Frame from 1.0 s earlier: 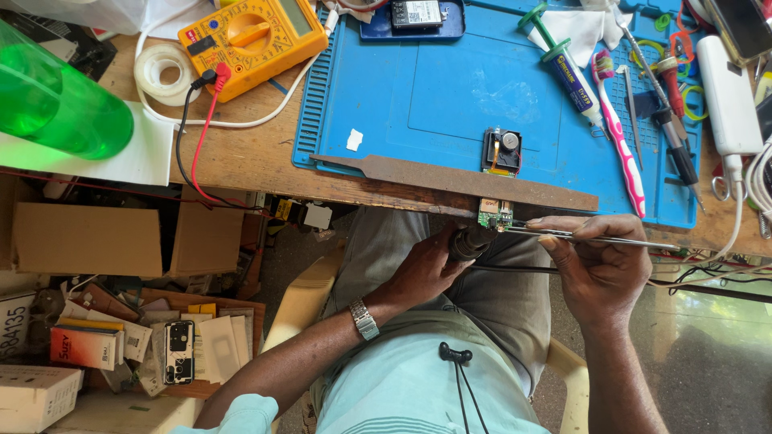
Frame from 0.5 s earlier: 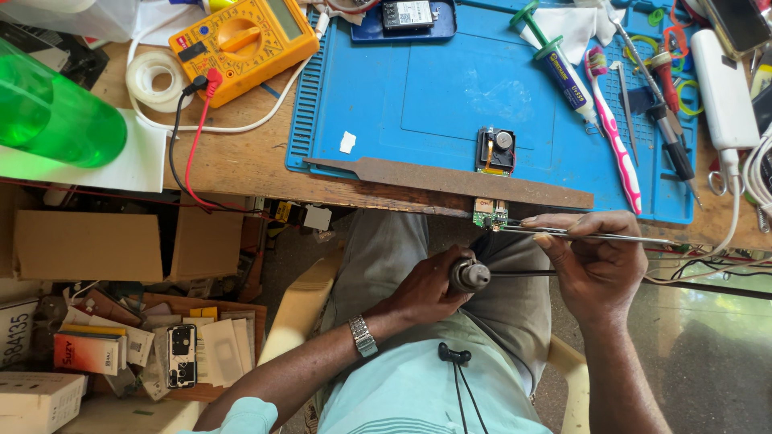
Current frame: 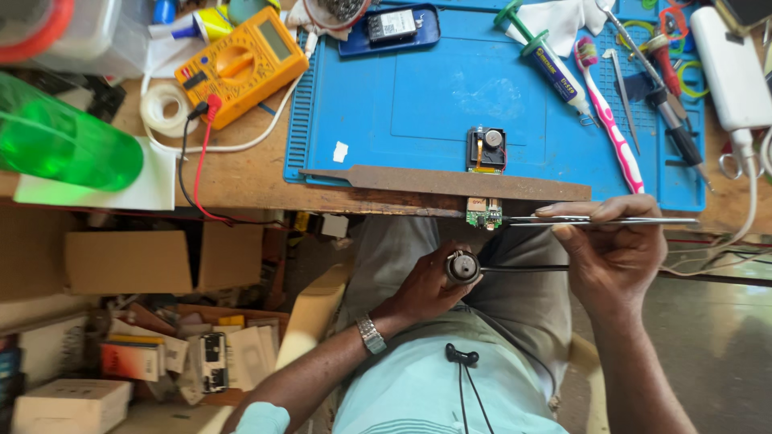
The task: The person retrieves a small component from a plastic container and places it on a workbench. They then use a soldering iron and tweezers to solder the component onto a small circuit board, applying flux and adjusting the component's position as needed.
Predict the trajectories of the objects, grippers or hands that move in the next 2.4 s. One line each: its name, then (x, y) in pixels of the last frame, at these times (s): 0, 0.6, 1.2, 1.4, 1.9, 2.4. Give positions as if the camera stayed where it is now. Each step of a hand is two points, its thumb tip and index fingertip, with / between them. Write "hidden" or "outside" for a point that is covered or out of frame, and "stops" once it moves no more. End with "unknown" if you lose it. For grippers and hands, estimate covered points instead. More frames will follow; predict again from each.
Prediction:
black hot air soldering gun: (462, 266) (429, 257) (446, 242) stops
long metal tweezers: (600, 221) (647, 270) (574, 230) (567, 233) (563, 231) (561, 231)
left hand: (478, 281)/(471, 254) (456, 272)/(449, 247) (462, 263)/(453, 237) (465, 261)/(455, 230) stops
right hand: (563, 226)/(601, 219) (608, 263)/(644, 253) (529, 231)/(551, 220) (525, 235)/(544, 224) stops

